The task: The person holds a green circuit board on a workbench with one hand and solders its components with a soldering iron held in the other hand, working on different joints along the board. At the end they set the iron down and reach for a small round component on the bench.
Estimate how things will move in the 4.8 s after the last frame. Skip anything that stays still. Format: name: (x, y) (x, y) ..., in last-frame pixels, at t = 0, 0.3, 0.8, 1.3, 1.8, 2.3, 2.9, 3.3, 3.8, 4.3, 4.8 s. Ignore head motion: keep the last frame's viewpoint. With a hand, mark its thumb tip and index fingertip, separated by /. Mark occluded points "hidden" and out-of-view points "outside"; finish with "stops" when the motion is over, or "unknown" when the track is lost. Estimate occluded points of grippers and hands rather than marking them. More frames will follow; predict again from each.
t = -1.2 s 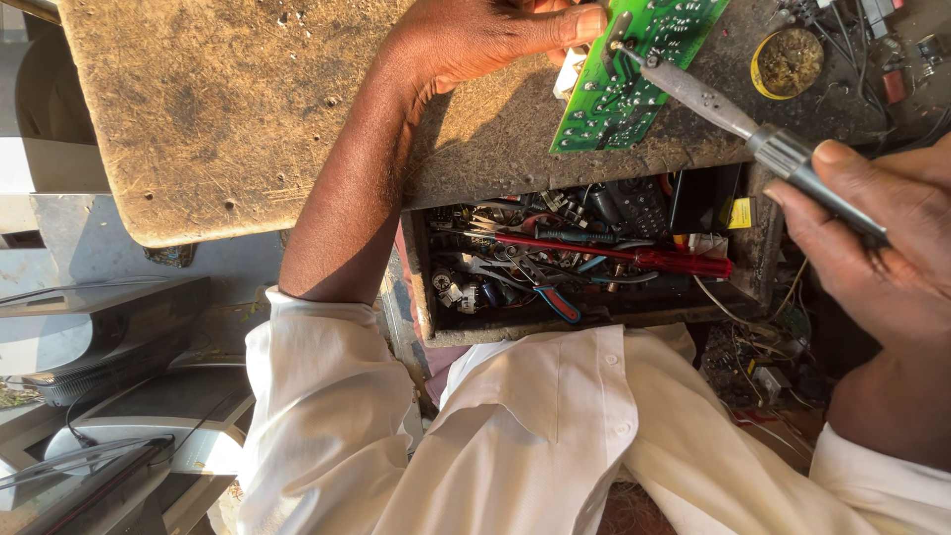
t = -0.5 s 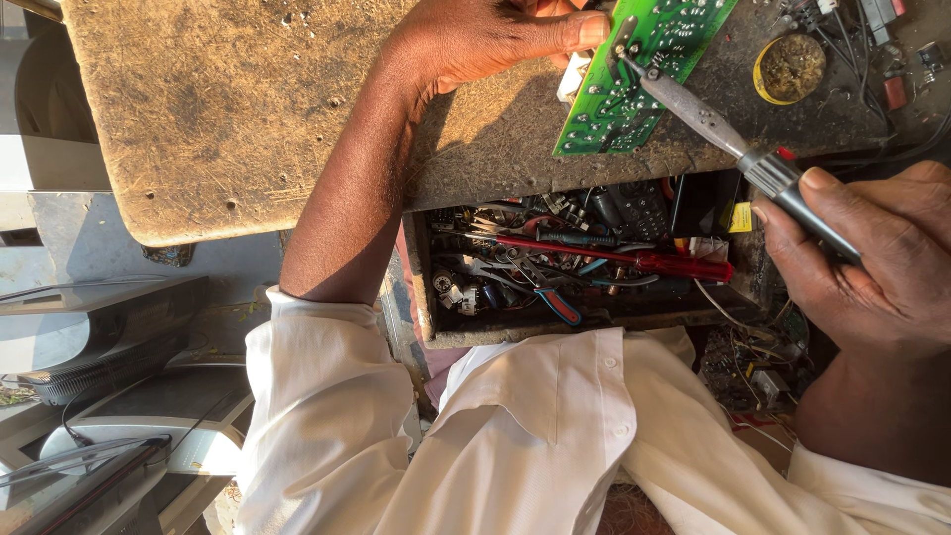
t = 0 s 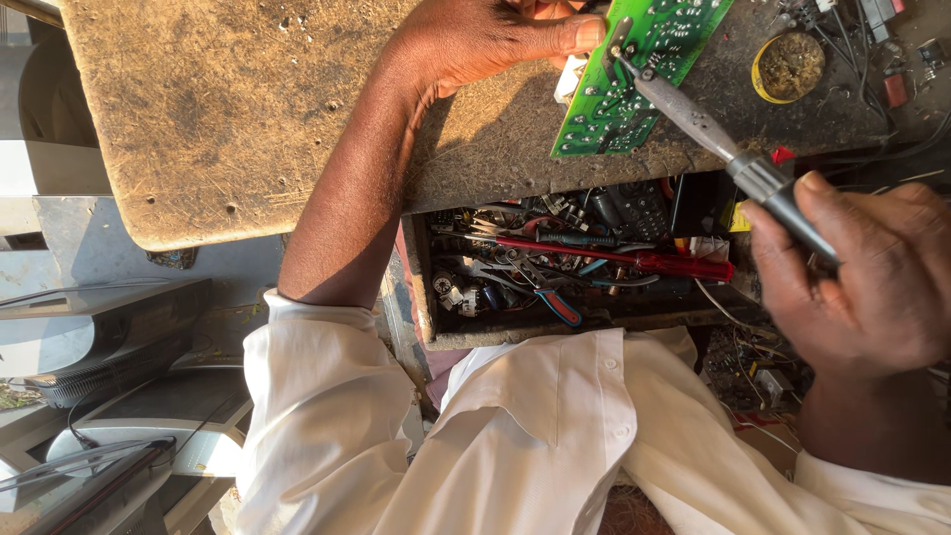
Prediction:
grey soldering iron: (750, 172) (734, 184) (724, 192) (737, 184) (707, 198) (714, 192) (719, 184) stops
left hand: (591, 45)/(579, 29) (590, 45)/(560, 38) (590, 52)/(577, 18) (591, 48)/(571, 29) (592, 43)/(567, 37) (596, 42)/(568, 44) (596, 40)/(567, 39) (593, 43)/(566, 43) (597, 43)/(599, 13) (589, 42)/(569, 27) (596, 47)/(589, 27)
right hand: (758, 209)/(804, 182) (736, 226)/(786, 194) (714, 237)/(774, 208) (726, 225)/(788, 189) (690, 243)/(751, 211) (696, 238)/(756, 198) (702, 233)/(759, 187) (700, 229)/(757, 187) (707, 230)/(766, 186) stops

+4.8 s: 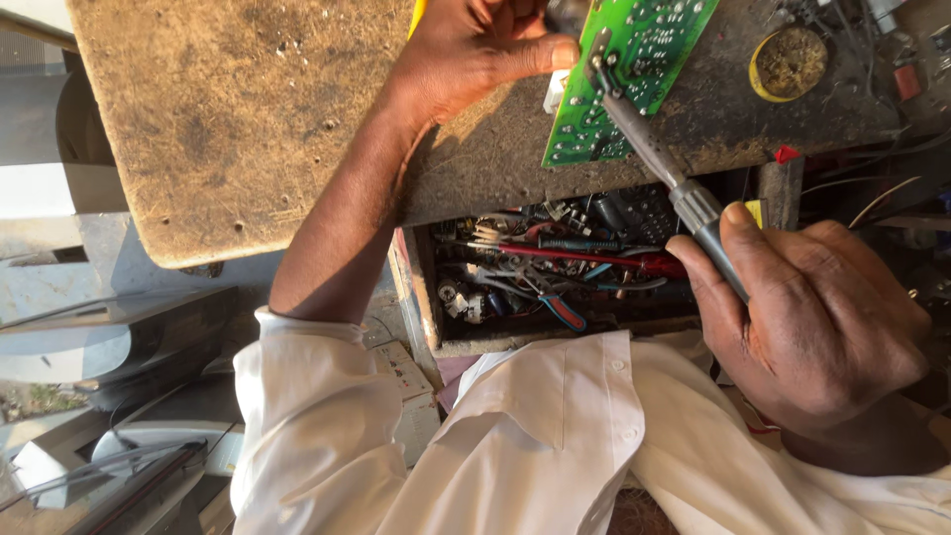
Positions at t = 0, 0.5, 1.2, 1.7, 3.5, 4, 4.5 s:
green circuit board: (626, 80) (627, 76) (641, 62) (640, 59) hidden hidden (630, 83)
grey soldering iron: (691, 201) (697, 197) (704, 194) (711, 200) (740, 224) (724, 221) (721, 214)
left hand: (572, 61)/(564, 41) (567, 71)/outside (606, 176)/outside (628, 163)/outside unknown
right hand: (678, 251)/(733, 205) (690, 247)/(744, 205) (695, 239)/(754, 199) (700, 243)/(755, 208) (735, 254)/(791, 232) (721, 256)/(773, 235) (717, 248)/(762, 221)

